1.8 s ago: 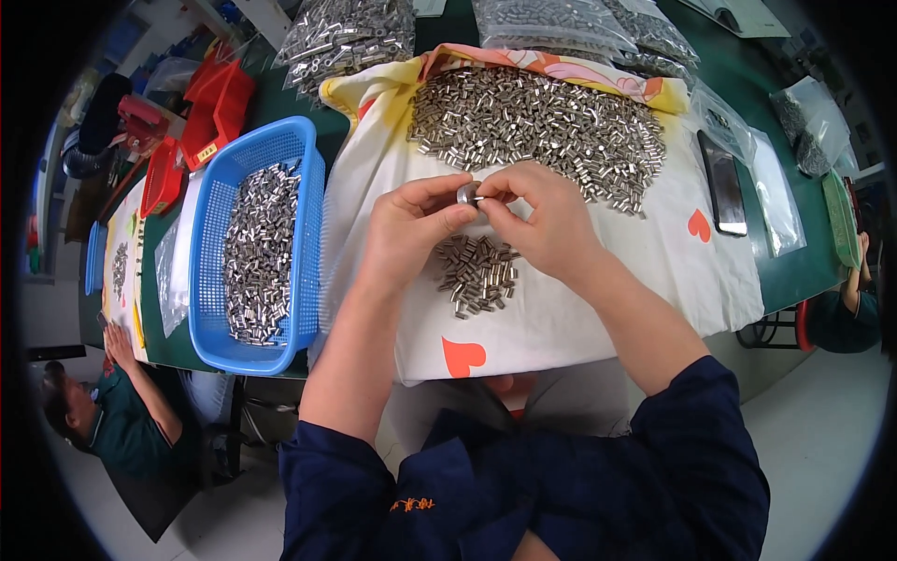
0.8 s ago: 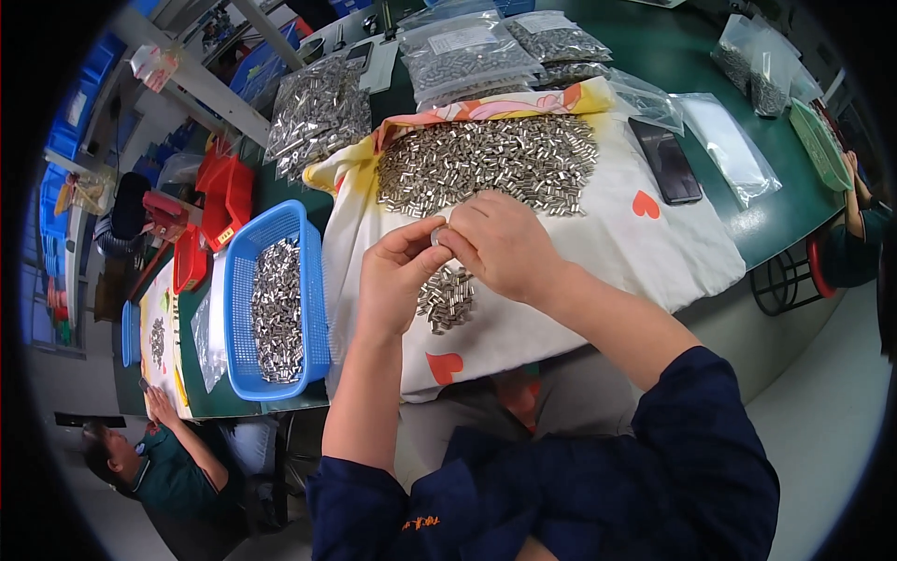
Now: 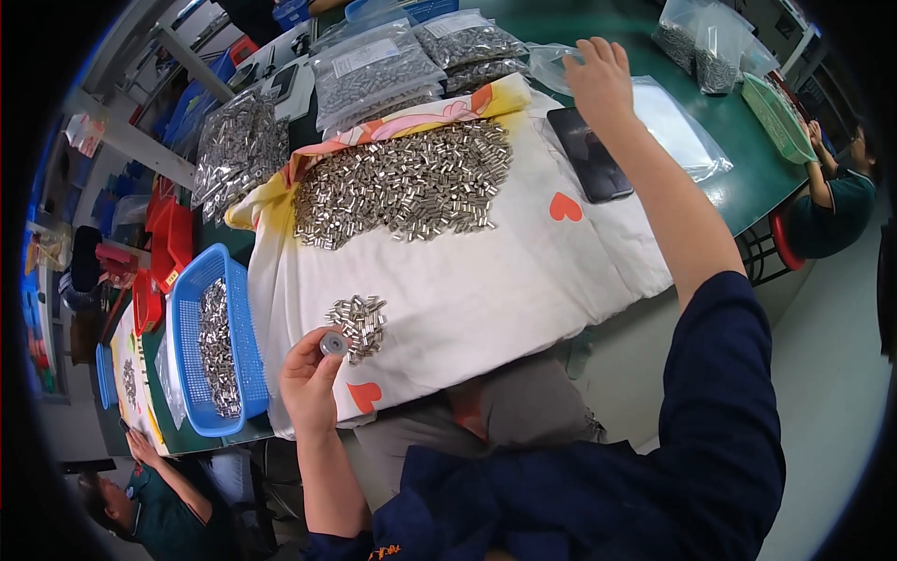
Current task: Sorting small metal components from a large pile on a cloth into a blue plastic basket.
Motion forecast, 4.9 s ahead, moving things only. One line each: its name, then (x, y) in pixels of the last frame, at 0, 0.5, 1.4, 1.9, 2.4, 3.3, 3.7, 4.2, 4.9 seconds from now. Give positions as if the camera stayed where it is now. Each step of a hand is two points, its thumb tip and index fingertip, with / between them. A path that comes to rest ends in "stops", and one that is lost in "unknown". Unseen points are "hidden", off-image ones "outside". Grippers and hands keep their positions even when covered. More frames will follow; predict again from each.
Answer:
round metal ring gauge: (334, 344) (321, 328) (346, 277) (343, 269) (346, 275) (355, 278) (341, 270) (343, 271) (365, 290)
small metal sleeve: hidden hidden (358, 236) (344, 269) (347, 275) hidden hidden hidden hidden
left hand: (339, 354)/(326, 328) (325, 339)/(315, 314) (354, 293)/(354, 267) (343, 280)/(342, 255) (347, 286)/(346, 262) (353, 291)/(356, 266) (341, 282)/(341, 255) (342, 283)/(342, 258) (364, 307)/(366, 279)
right hand: (577, 73)/(574, 65) (521, 130)/(515, 118) (368, 238)/(370, 234) (353, 270)/(349, 264) (354, 275)/(353, 265) (360, 231)/(363, 228) (353, 268)/(350, 264) (353, 273)/(352, 268) (378, 247)/(384, 237)

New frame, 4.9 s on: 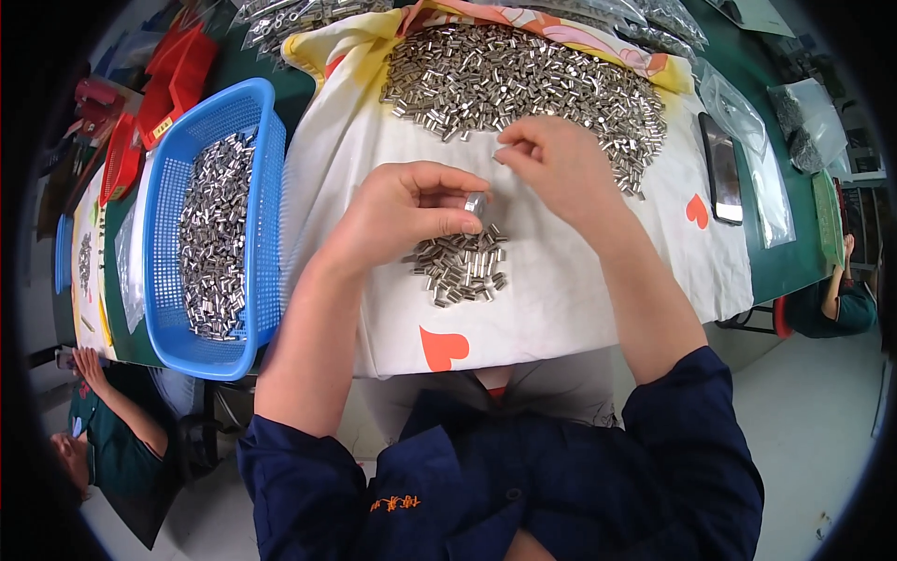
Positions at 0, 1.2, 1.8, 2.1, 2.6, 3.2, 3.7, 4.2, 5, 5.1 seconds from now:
round metal ring gauge: (475, 205) (461, 177) (482, 221) (460, 172) (457, 172) (456, 176) (462, 191) (480, 210) (460, 169) (461, 170)
left hand: (468, 226)/(477, 190) (461, 193)/(462, 162) (477, 240)/(484, 207) (458, 183)/(460, 149) (460, 187)/(457, 157) (457, 192)/(456, 159) (463, 211)/(469, 176) (475, 235)/(486, 196) (458, 185)/(460, 151) (458, 185)/(462, 153)
right hand: (506, 156)/(513, 148) (485, 184)/(484, 174) (507, 148)/(509, 144) (492, 173)/(486, 165) (480, 180)/(484, 172) (482, 183)/(481, 176) (489, 189)/(486, 175) (456, 138)/(457, 136) (487, 177)/(480, 165) (485, 180)/(482, 168)

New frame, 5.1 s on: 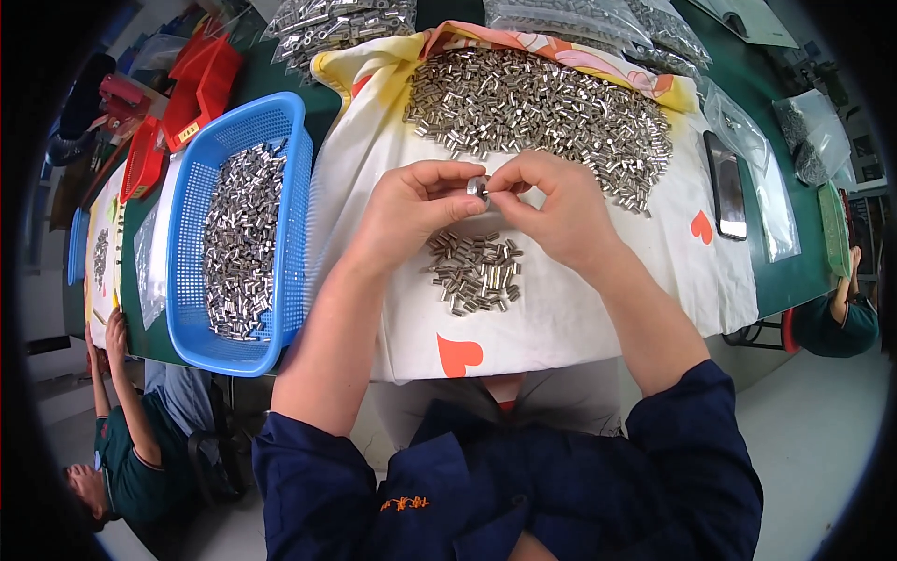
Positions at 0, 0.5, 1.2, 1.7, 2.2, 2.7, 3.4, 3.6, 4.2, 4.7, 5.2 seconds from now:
round metal ring gauge: (478, 188) (487, 215) (475, 187) (475, 189) (494, 215) (485, 197) (476, 187) (473, 188) (498, 240) (492, 216) (477, 191)
small metal sleeve: hidden hidden (490, 179) (483, 196) hidden hidden hidden hidden hidden hidden hidden
small metal sleeve: hidden hidden hidden hidden hidden (492, 166) (484, 194) hidden hidden hidden hidden
small metal sleeve: hidden hidden hidden hidden hidden hidden hidden hidden hidden (484, 151) (488, 197)
left hand: (474, 202)/(479, 172) (485, 226)/(491, 192) (473, 202)/(477, 172) (477, 204)/(478, 174) (493, 229)/(498, 199) (485, 213)/(489, 182) (476, 205)/(475, 174) (474, 203)/(473, 175) (494, 259)/(499, 225) (492, 231)/(496, 201) (475, 207)/(478, 174)
right hand: (500, 198)/(497, 187) (512, 207)/(509, 189) (507, 181)/(504, 175) (496, 196)/(498, 191) (519, 166)/(521, 160) (504, 168)/(501, 166) (500, 197)/(502, 195) (495, 200)/(497, 194) (502, 168)/(495, 159) (496, 155)/(495, 153) (502, 201)/(498, 192)

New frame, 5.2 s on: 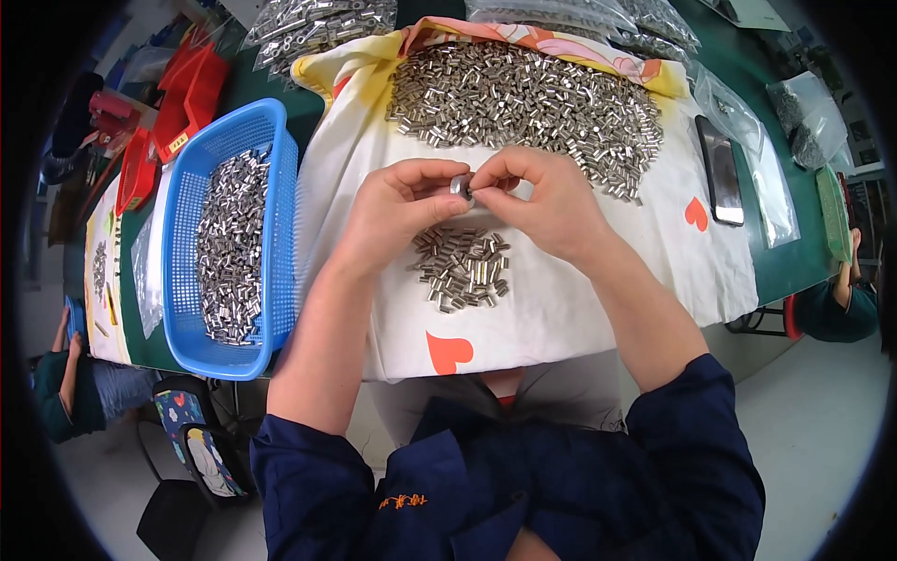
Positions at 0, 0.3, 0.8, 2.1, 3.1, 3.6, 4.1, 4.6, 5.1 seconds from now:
round metal ring gauge: (460, 187) (458, 188) (468, 208) (387, 134) (434, 197) (429, 203) stops
handful of small metal sleeves: hidden hidden hidden (445, 252) (439, 283) (428, 294) (429, 237) (232, 208) hidden
left hand: (459, 202)/(462, 170) (460, 204)/(460, 174) (461, 224)/(467, 190) (362, 132)/(374, 123) (442, 208)/(429, 190) (398, 257)/(389, 237) (363, 370)/(352, 360) (355, 400)/(347, 392) (394, 422)/(388, 411)
right hand: (486, 195)/(481, 186) (480, 197)/(484, 195) (490, 191)/(491, 184) (447, 234)/(431, 206) (444, 314)/(434, 292) (437, 309)/(441, 289) (408, 246)/(425, 234) (223, 206)/(249, 178) (206, 202)/(220, 188)

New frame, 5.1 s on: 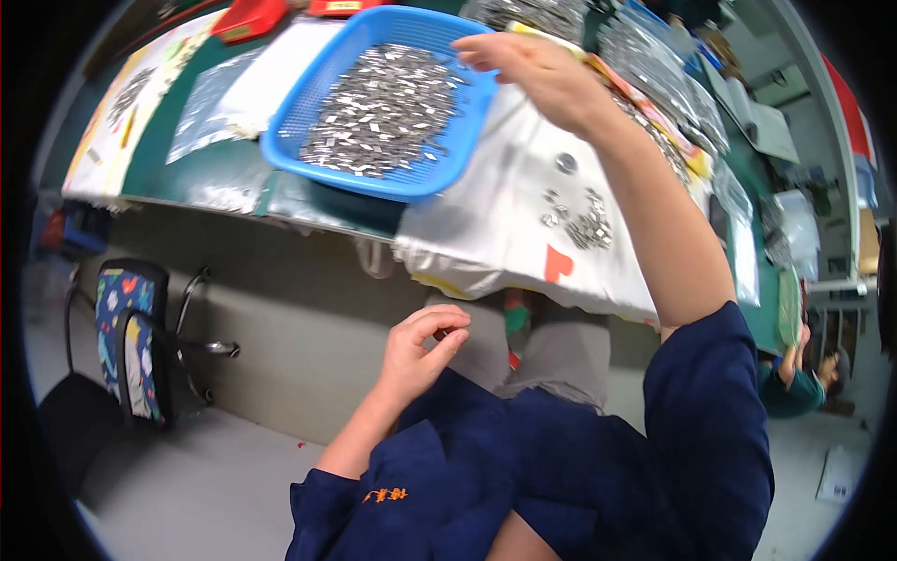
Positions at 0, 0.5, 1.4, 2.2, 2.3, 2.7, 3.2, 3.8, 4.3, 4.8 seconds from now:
bunch of small metal sleeves: (590, 229) (583, 227) (599, 241) (597, 248) (597, 248) (603, 260) (603, 276) (581, 306) (540, 310) (539, 307)
left hand: (464, 333)/(463, 320) (545, 303)/(557, 305) (554, 291)/(566, 296) (562, 284)/(578, 289) (563, 282)/(580, 287) (568, 275)/(595, 283) (568, 278)/(592, 275) (563, 270)/(589, 280) (529, 281)/(547, 289) (535, 274)/(555, 275)
right hand: (485, 45)/(459, 49) (573, 221)/(577, 201) (575, 232)/(583, 214) (580, 244)/(588, 227) (581, 244)/(588, 228) (585, 250)/(587, 240) (583, 268)/(587, 260) (579, 337)/(580, 328) (570, 223)/(565, 207) (547, 243)/(547, 225)

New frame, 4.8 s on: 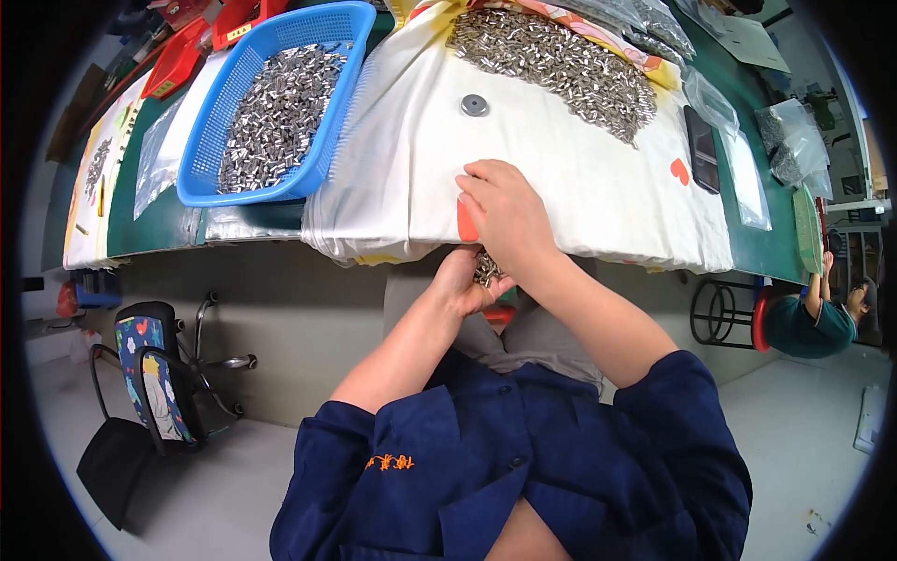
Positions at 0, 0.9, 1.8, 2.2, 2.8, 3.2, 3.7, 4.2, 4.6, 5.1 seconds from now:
round metal ring gauge: (475, 105) (475, 105) (475, 105) (475, 105) (475, 101) (512, 111) (512, 104) (513, 100) (506, 98) (513, 105)
bunch of small metal sleeves: (486, 269) (485, 311) (270, 97) hidden hidden hidden hidden hidden hidden hidden
left hand: (484, 234)/(508, 231) (483, 268)/(491, 285) (286, 99)/(282, 92) (460, 104)/(466, 88) (496, 112)/(499, 103) (507, 110)/(515, 103) (505, 110)/(513, 92) (510, 104)/(515, 90) (503, 101)/(509, 89) (509, 111)/(512, 95)
right hand: (470, 199)/(466, 180) (581, 294)/(576, 280) (599, 253)/(593, 241) (586, 211)/(579, 197) (549, 112)/(545, 108) (537, 101)/(537, 96) (526, 109)/(529, 105) (531, 105)/(528, 100) (553, 95)/(553, 92) (542, 103)/(547, 103)

